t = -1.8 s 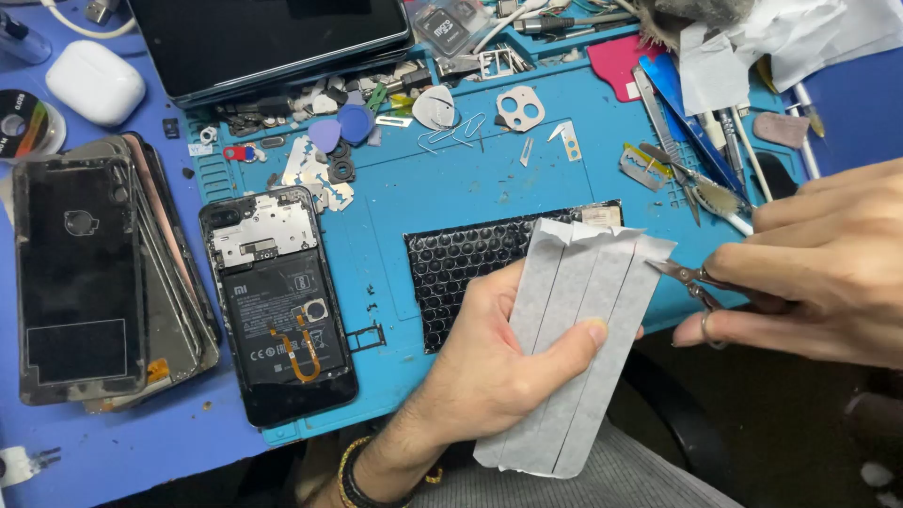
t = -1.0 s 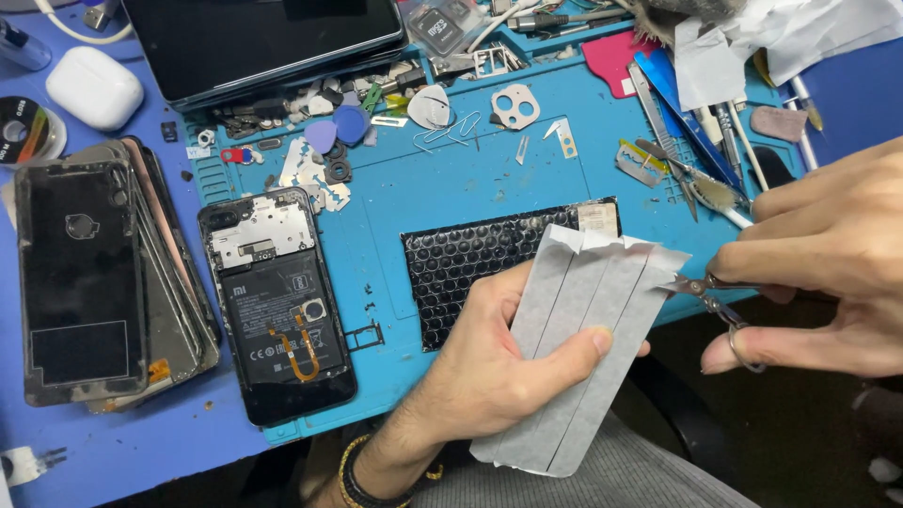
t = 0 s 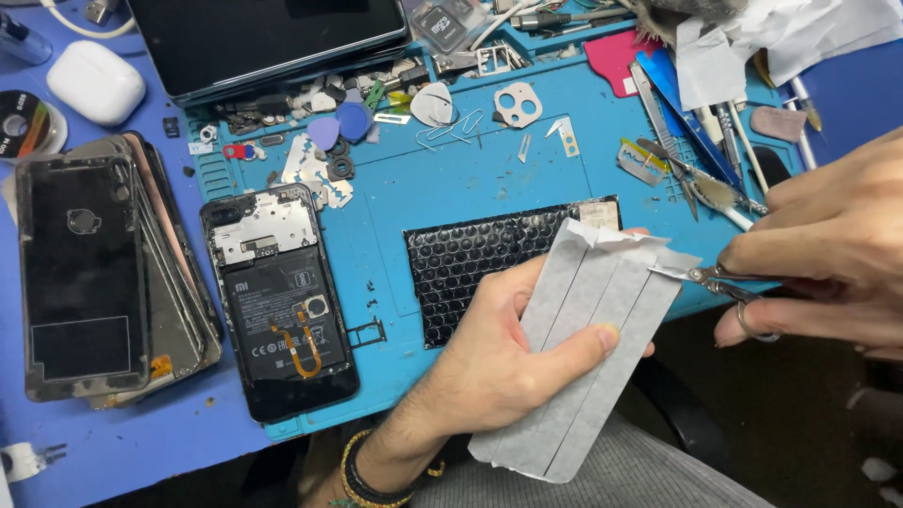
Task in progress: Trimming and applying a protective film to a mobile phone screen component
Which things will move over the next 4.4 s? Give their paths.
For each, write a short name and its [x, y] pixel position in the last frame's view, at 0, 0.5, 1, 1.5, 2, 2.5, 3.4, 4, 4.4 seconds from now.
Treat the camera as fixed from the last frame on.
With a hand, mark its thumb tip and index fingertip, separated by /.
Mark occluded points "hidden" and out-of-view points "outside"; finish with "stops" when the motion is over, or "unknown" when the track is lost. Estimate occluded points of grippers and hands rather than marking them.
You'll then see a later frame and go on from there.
phone-shaped panel with white lined film: [581, 353] [580, 355] [579, 359] [579, 359] [583, 362] [605, 348] [590, 367] [582, 368] [576, 367]
small metal scissors: [725, 286] [720, 289] [719, 296] [722, 291] [720, 300] [700, 289] [718, 294] [720, 301] [715, 287]
left hand: [620, 333]/[639, 254] [623, 338]/[645, 254] [619, 345]/[644, 257] [622, 346]/[647, 276] [629, 345]/[664, 260] [636, 351]/[669, 265] [639, 347]/[673, 244] [629, 349]/[658, 236] [622, 346]/[652, 243]
right hand: [721, 333]/[750, 285] [709, 346]/[750, 277] [701, 356]/[761, 288] [709, 355]/[724, 275] [702, 359]/[721, 283] [693, 338]/[729, 284] [706, 350]/[748, 286] [703, 353]/[729, 296] [705, 341]/[723, 275]

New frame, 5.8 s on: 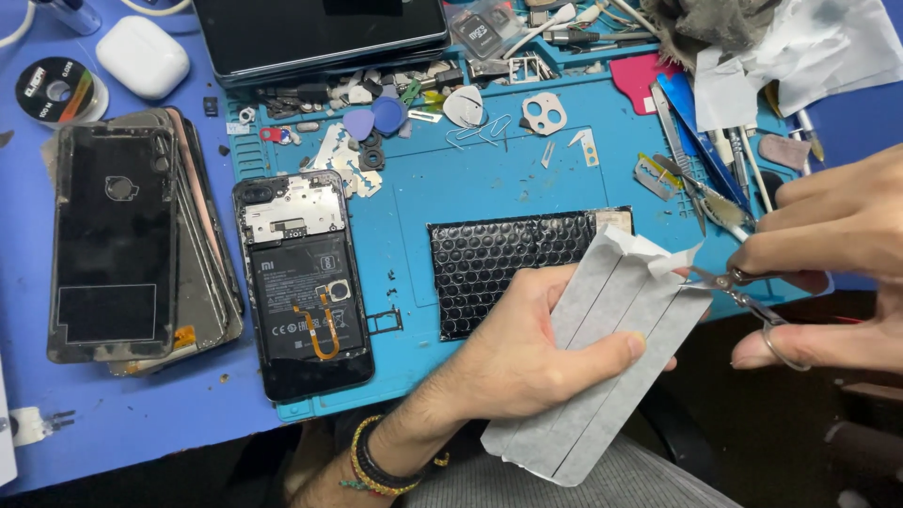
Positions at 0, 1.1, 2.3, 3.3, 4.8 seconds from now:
small metal scissors: [745, 296] [729, 290] [706, 295] [716, 287] [704, 297]
left hand: [639, 342]/[632, 324] [643, 348]/[648, 321] [645, 348]/[636, 328] [643, 354]/[651, 326] [643, 354]/[626, 346]
right hand: [730, 358]/[778, 292] [711, 340]/[727, 288] [686, 349]/[704, 292] [711, 336]/[723, 288] [698, 355]/[647, 276]

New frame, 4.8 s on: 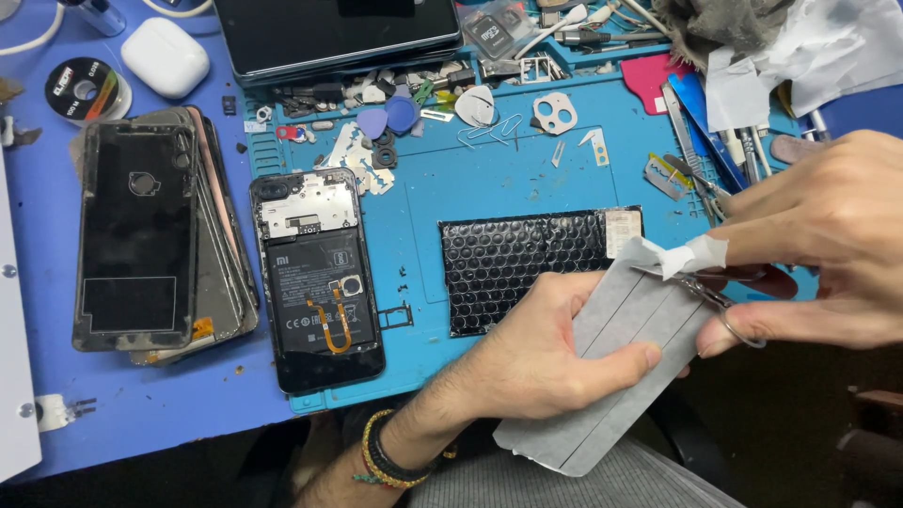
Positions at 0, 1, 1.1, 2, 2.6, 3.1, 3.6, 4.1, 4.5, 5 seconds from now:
phone-shaped panel with white lined film: [610, 363] [612, 370] [612, 370] [615, 397] [614, 413] [611, 421] [608, 448] [596, 306] [568, 271] [565, 274]
small metal scissors: [713, 295] [711, 299] [709, 299] [758, 290] [763, 315] [767, 325] [794, 348] [822, 246] [735, 305] [635, 359]
white film scrap: hidden hidden hidden [697, 275] [710, 294] [716, 307] [733, 339] [823, 214] [727, 278] [673, 347]
left hand: [651, 350]/[634, 343] [651, 356]/[646, 350] [651, 354]/[647, 346] [667, 389]/[662, 365] [673, 410]/[668, 393] [673, 422]/[665, 405] [675, 458]/[645, 435] [620, 303]/[586, 184] [609, 255]/[604, 129] [681, 337]/[716, 319]
right hand: [706, 353]/[655, 274] [690, 352]/[738, 300] [687, 351]/[733, 298] [754, 344]/[817, 271] [761, 373]/[798, 334] [765, 390]/[818, 326] [797, 417]/[832, 342] [806, 292]/[804, 266] [741, 341]/[811, 314] [676, 380]/[699, 345]

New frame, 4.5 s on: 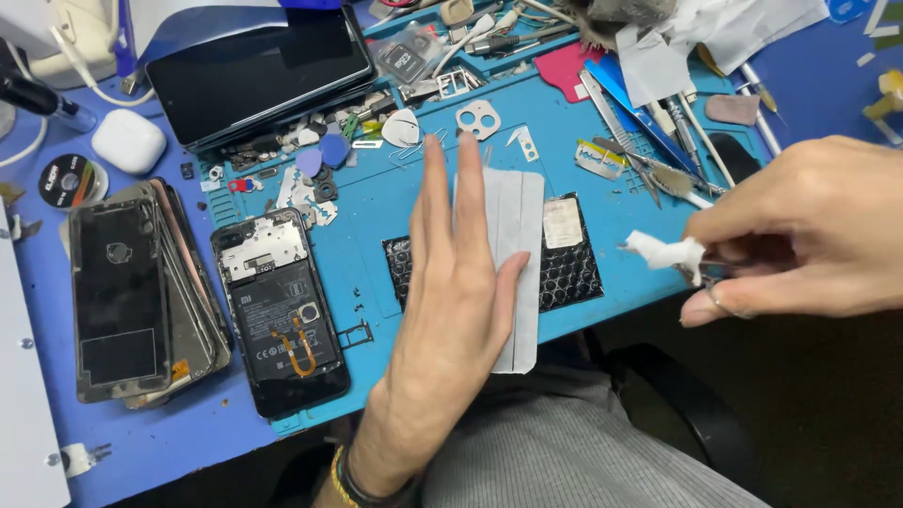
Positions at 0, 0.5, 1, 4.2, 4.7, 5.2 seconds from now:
small metal scissors: [713, 275] [623, 345] [654, 232] stops
white film scrap: [667, 253] [593, 331] [495, 283] hidden hidden [573, 425]
left hand: [523, 252]/[466, 142] [581, 322]/[601, 300] [478, 285]/[483, 240] unknown
right hand: [689, 314]/[754, 276] [615, 363]/[636, 325] [668, 254]/[675, 206] unknown

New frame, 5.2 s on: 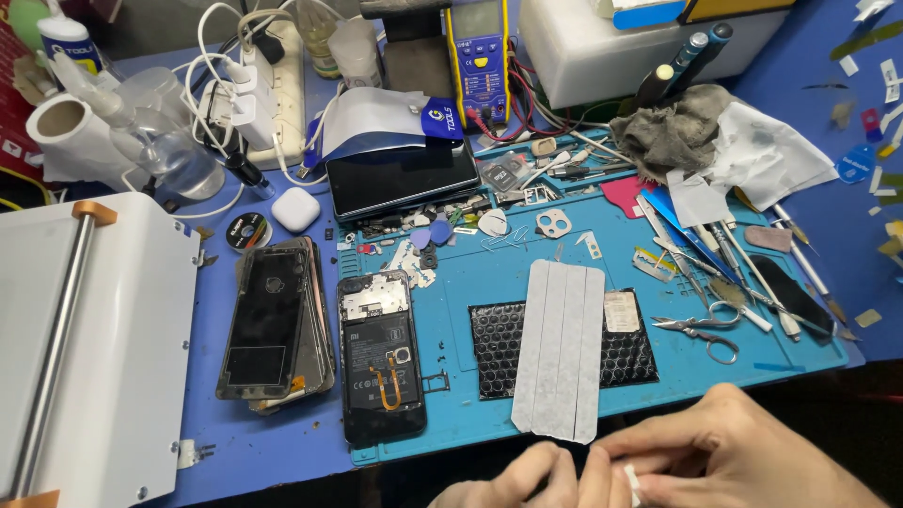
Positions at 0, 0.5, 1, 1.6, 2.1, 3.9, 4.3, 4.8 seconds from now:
phone-shaped panel with white lined film: [559, 350] [559, 350] [559, 350] [559, 350] [559, 350] [556, 343] [562, 245] [529, 328]
white film scrap: [631, 484] [635, 454] [624, 417] [627, 485] outside hidden hidden hidden
left hand: [596, 486]/[616, 465] [633, 437]/[626, 438] [625, 450]/[629, 440] [613, 498]/[620, 475] outside [543, 310]/[600, 334] [498, 321]/[531, 219] [516, 370]/[505, 309]
right hand: [625, 479]/[585, 459] [634, 470]/[618, 416] [626, 413]/[633, 367] [637, 493]/[653, 487] outside unknown

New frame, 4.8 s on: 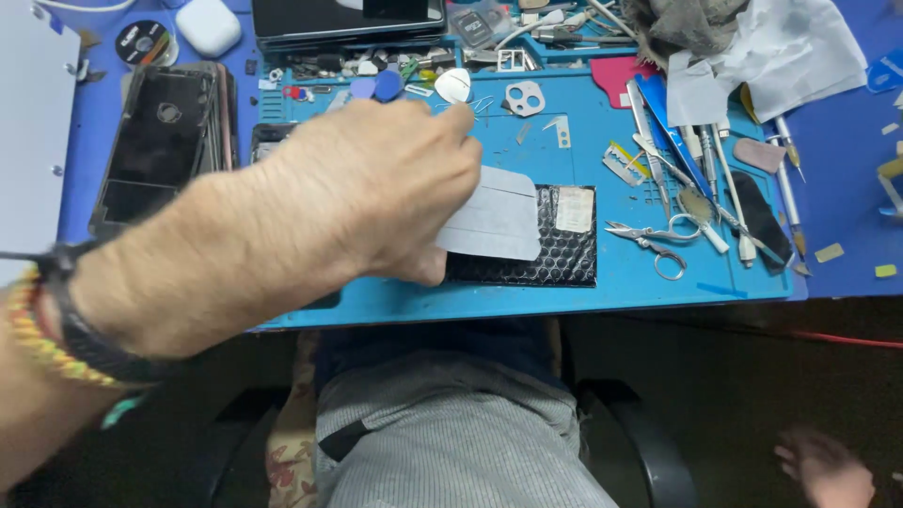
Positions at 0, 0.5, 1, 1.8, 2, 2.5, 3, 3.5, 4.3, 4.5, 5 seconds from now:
phone-shaped panel with white lined film: [451, 212] [500, 235] [499, 235] [499, 235] [499, 235] [499, 235] [499, 235] [523, 233] [532, 248] [537, 250] [524, 248]
thin metal opening pick: [453, 85] [453, 85] [453, 85] [453, 85] [453, 85] [437, 74] [604, 83] [666, 248] [675, 230] [678, 238] hidden
left hand: [427, 255]/[426, 185] [480, 279]/[480, 208] [523, 297]/[506, 242] [503, 298]/[491, 264] [501, 299]/[493, 263] [509, 299]/[505, 265] [517, 299]/[515, 213] [500, 287]/[494, 171] [544, 299]/[498, 213] [545, 375]/[508, 235] [504, 321]/[516, 316]
right hand: [795, 430]/[785, 436] [772, 421]/[782, 421] [514, 113]/[514, 104] [489, 48]/[465, 41] [445, 86]/[453, 57] [436, 74]/[450, 65] [619, 77]/[630, 66] [686, 244]/[700, 240] [690, 229]/[696, 225] [698, 233]/[702, 228] [676, 252]/[656, 232]

